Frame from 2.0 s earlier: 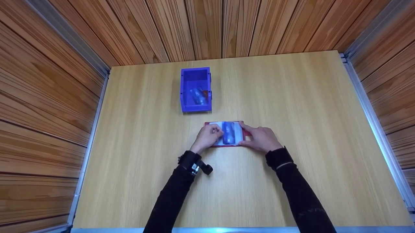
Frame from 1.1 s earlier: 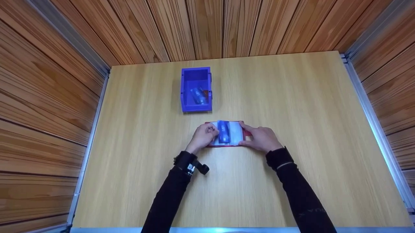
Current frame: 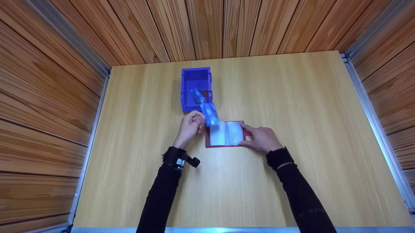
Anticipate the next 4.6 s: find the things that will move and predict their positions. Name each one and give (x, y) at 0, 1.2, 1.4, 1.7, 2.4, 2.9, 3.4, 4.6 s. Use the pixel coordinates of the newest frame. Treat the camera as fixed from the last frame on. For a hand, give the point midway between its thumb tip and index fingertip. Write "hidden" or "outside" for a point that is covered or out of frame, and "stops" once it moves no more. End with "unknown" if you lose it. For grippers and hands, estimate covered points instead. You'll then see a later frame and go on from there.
blue card: (210, 115) (197, 89) (198, 91) (198, 94) stops
left hand: (207, 119) (197, 93) (198, 95) (198, 98) (197, 100) (198, 101) (205, 104) (226, 137)

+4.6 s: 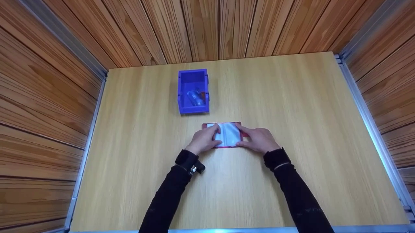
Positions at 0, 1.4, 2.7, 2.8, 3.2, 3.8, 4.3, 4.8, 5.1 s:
left hand: (224, 138) (225, 132) (226, 131) (222, 132) (211, 134) (209, 135) (210, 135) (213, 133) (225, 132)
right hand: (239, 136) (238, 143) (230, 137) (231, 136) (234, 135) (239, 134) stops

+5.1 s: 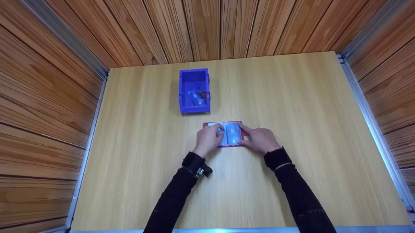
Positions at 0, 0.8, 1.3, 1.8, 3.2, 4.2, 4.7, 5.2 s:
blue card: (233, 133) (233, 133) (233, 133) (231, 133) (209, 121) (194, 91) (194, 94) (196, 98)
left hand: (226, 132) (229, 132) (231, 134) (227, 134) (206, 123) (193, 94) (193, 96) (195, 101)

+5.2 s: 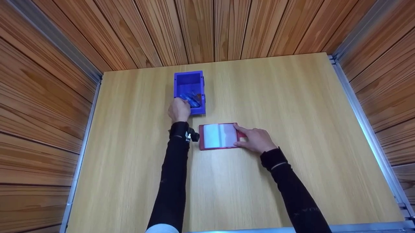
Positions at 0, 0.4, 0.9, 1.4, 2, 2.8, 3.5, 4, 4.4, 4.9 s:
left hand: (190, 104) (190, 105) (189, 107) (195, 110) (217, 137) stops
right hand: (237, 136) (238, 136) (238, 136) (238, 136) (238, 135) (237, 136) (229, 137) (229, 138) (224, 141) (227, 139)

